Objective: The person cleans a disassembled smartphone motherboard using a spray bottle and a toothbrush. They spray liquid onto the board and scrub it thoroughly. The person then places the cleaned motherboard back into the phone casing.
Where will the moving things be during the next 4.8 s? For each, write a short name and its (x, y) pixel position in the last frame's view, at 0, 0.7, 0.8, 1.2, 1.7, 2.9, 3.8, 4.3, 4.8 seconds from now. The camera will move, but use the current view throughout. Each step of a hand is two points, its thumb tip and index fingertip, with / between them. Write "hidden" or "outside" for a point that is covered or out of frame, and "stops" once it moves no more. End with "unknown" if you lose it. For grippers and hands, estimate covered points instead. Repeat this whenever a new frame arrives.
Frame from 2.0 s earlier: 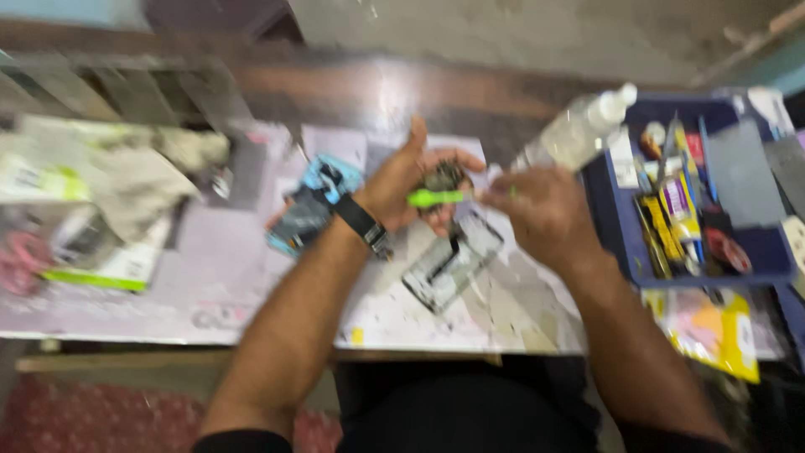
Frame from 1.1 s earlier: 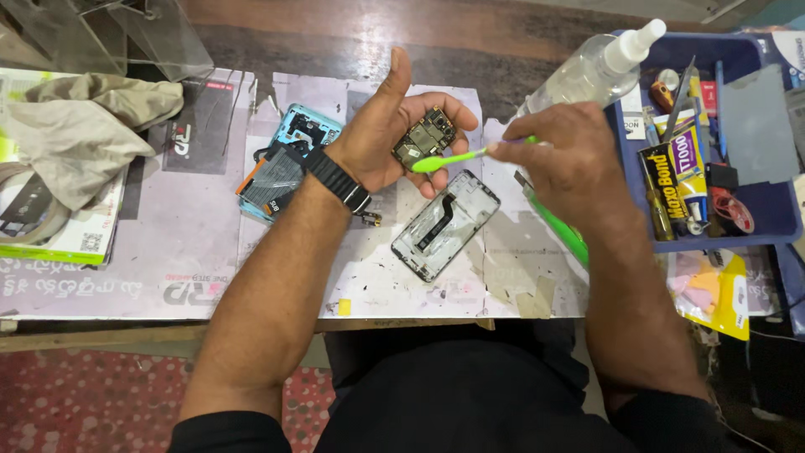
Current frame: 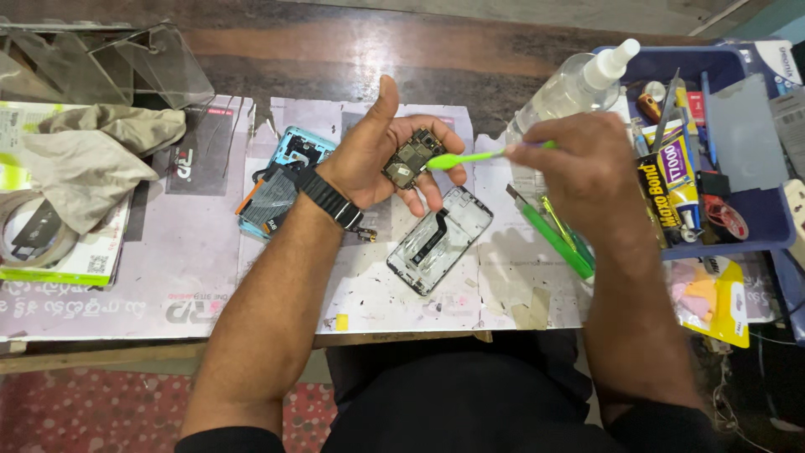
green and purple toothbrush: (502, 154) (468, 157) (483, 146) (483, 146) (497, 156) (490, 174) (448, 178) (462, 169) (471, 171)
left hand: (376, 79)/(457, 149) (383, 73)/(464, 141) (381, 74)/(462, 139) (378, 74)/(460, 139) (367, 69)/(454, 129) (361, 67)/(449, 133) (367, 65)/(452, 128) (375, 68)/(452, 135) (368, 61)/(445, 132)
right hand: (532, 154)/(511, 157) (513, 164)/(491, 150) (508, 168)/(489, 154) (505, 168)/(491, 149) (512, 175)/(504, 154) (522, 174)/(511, 166) (482, 179)/(470, 171) (487, 181)/(473, 170) (498, 185)/(480, 173)

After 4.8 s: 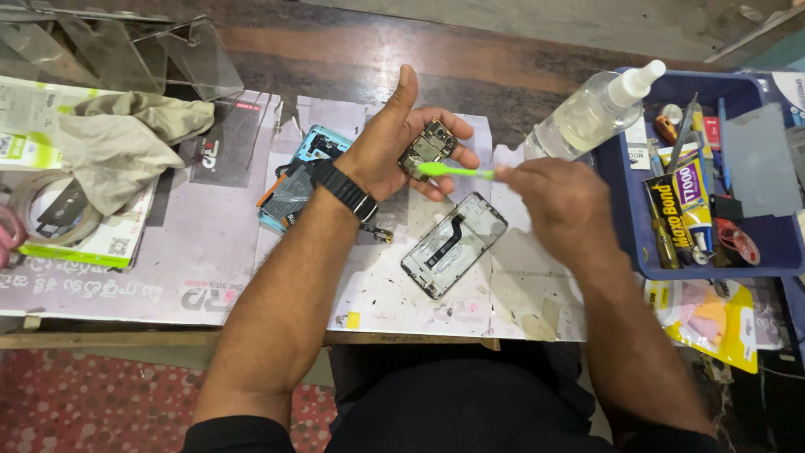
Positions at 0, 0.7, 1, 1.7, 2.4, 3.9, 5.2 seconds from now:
green and purple toothbrush: (489, 174) (477, 175) (530, 144) (552, 180) (517, 168) stops
smartphone motherboard: (428, 150) (430, 149) (437, 158) (433, 152) (441, 166) (502, 207) (510, 200)
silver phone frame with black flex cable: (453, 245) (453, 245) (453, 245) (453, 245) (453, 245) (456, 230) (417, 213)
left hand: (398, 61)/(466, 135) (395, 63)/(468, 136) (385, 76)/(483, 143) (444, 119)/(465, 130) (443, 133)/(463, 141) (461, 264)/(438, 215) (412, 206)/(395, 212)
right hand: (515, 189)/(499, 176) (516, 176)/(500, 168) (544, 169)/(545, 150) (569, 212)/(566, 192) (507, 208)/(523, 172) (503, 222)/(511, 183) (518, 211)/(523, 178)

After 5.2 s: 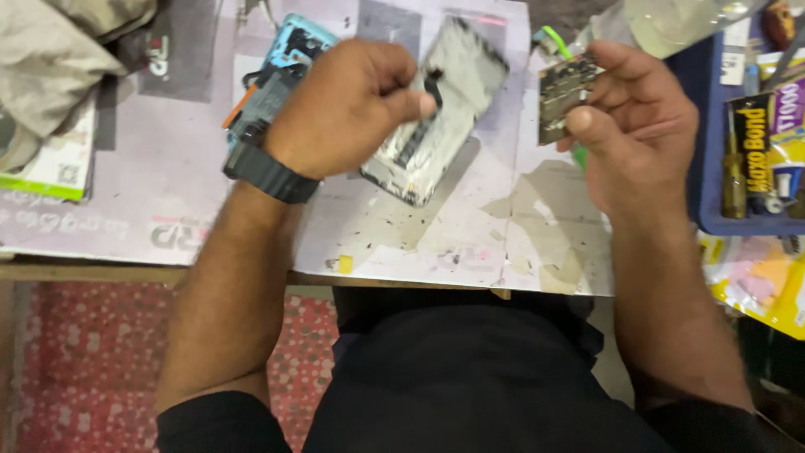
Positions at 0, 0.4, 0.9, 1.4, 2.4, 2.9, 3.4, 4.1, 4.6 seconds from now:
smartphone motherboard: (566, 98) (557, 112) (527, 98) (504, 107) (503, 105) (508, 103) (508, 101) (520, 86) (507, 104)
silver phone frame with black flex cable: (435, 111) (305, 61) (464, 151) (470, 156) (474, 150) (475, 149) (478, 146) (492, 134) (483, 147)
left hand: (428, 103)/(404, 110) (291, 40)/(253, 57) (467, 140)/(448, 135) (466, 144)/(447, 130) (468, 148)/(484, 115) (468, 150)/(491, 117) (470, 146)/(497, 112) (474, 137)/(500, 91) (488, 107)/(486, 102)
right hand: (575, 115)/(591, 64) (576, 127)/(575, 79) (548, 111)/(555, 61) (524, 119)/(523, 82) (527, 119)/(527, 84) (523, 120)/(528, 82) (519, 119)/(527, 77) (536, 121)/(535, 84) (523, 135)/(522, 116)

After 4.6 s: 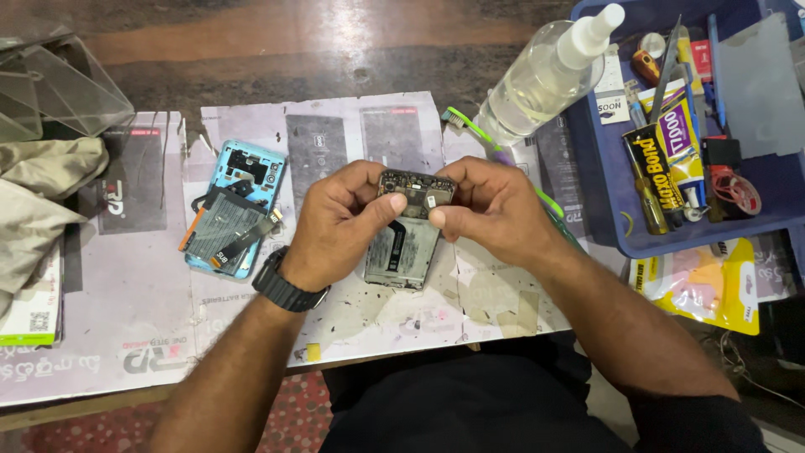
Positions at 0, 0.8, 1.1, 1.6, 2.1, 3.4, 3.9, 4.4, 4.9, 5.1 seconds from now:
smartphone motherboard: (416, 194) (419, 198) (420, 198) (420, 203) (421, 204) (430, 225) (432, 224) (433, 185) (437, 189) (438, 193)
silver phone frame with black flex cable: (406, 232) (408, 234) (409, 236) (411, 245) (411, 244) (418, 247) (422, 247) (420, 230) (423, 234) (425, 237)
left hand: (400, 201)/(400, 195) (403, 206)/(404, 198) (405, 204)/(404, 200) (404, 206)/(404, 200) (405, 207)/(405, 199) (411, 232)/(411, 217) (409, 234)/(414, 213) (406, 222)/(420, 196) (386, 204)/(416, 195) (388, 198)/(414, 195)
right hand: (435, 217)/(432, 200) (436, 213)/(434, 205) (437, 212)/(437, 207) (437, 218)/(434, 206) (440, 220)/(436, 204) (447, 236)/(448, 222) (453, 233)/(457, 218) (459, 192)/(459, 185) stops

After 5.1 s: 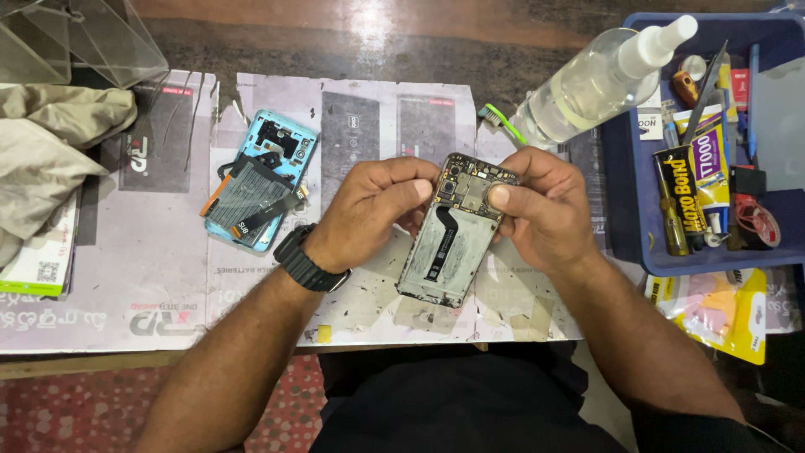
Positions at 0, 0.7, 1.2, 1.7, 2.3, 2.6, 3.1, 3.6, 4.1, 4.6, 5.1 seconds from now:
smartphone motherboard: (475, 187) (474, 191) (474, 191) (472, 192) (469, 193) (469, 193) (471, 192) (472, 191) (471, 181) (464, 170) (462, 176)
left hand: (424, 186)/(449, 186) (432, 197)/(446, 196) (431, 198)/(444, 196) (432, 200)/(439, 199) (428, 199)/(434, 204) (429, 199)/(434, 203) (427, 197)/(434, 202) (428, 212)/(436, 200) (434, 202)/(439, 196) (429, 196)/(435, 186) (430, 198)/(433, 193)
right hand: (499, 193)/(498, 184) (498, 196)/(497, 190) (498, 198)/(497, 192) (495, 201)/(494, 193) (491, 202)/(490, 193) (491, 202)/(489, 195) (492, 201)/(491, 194) (496, 201)/(495, 191) (478, 201)/(483, 168) (446, 193)/(461, 150) (446, 196)/(455, 155)

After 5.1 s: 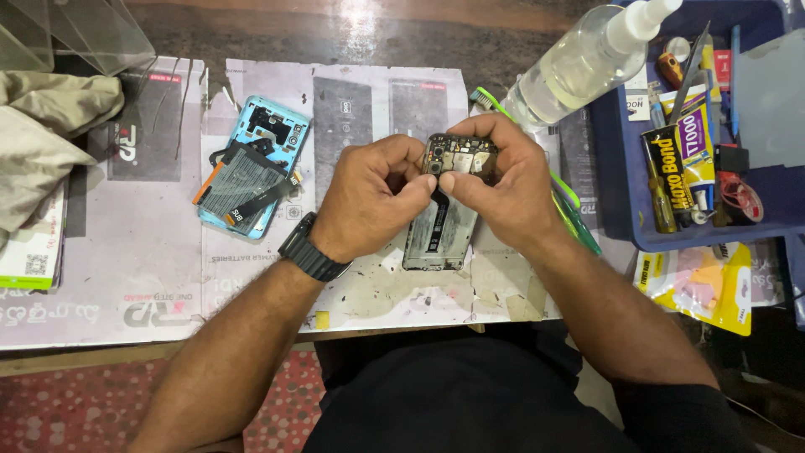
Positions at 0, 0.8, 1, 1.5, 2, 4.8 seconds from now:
smartphone motherboard: (460, 159) (457, 161) (458, 157) (453, 159) (454, 160) (434, 196)
silver phone frame with black flex cable: (448, 204) (446, 203) (449, 204) (444, 205) (445, 206) (425, 241)
left hand: (430, 181)/(432, 176) (430, 178)/(426, 174) (424, 172)/(431, 171) (414, 169)/(424, 174) (420, 175)/(420, 181) unknown
right hand: (445, 179)/(453, 138) (440, 179)/(455, 140) (443, 177)/(453, 140) (453, 187)/(450, 134) (452, 188)/(449, 134) (455, 206)/(467, 186)

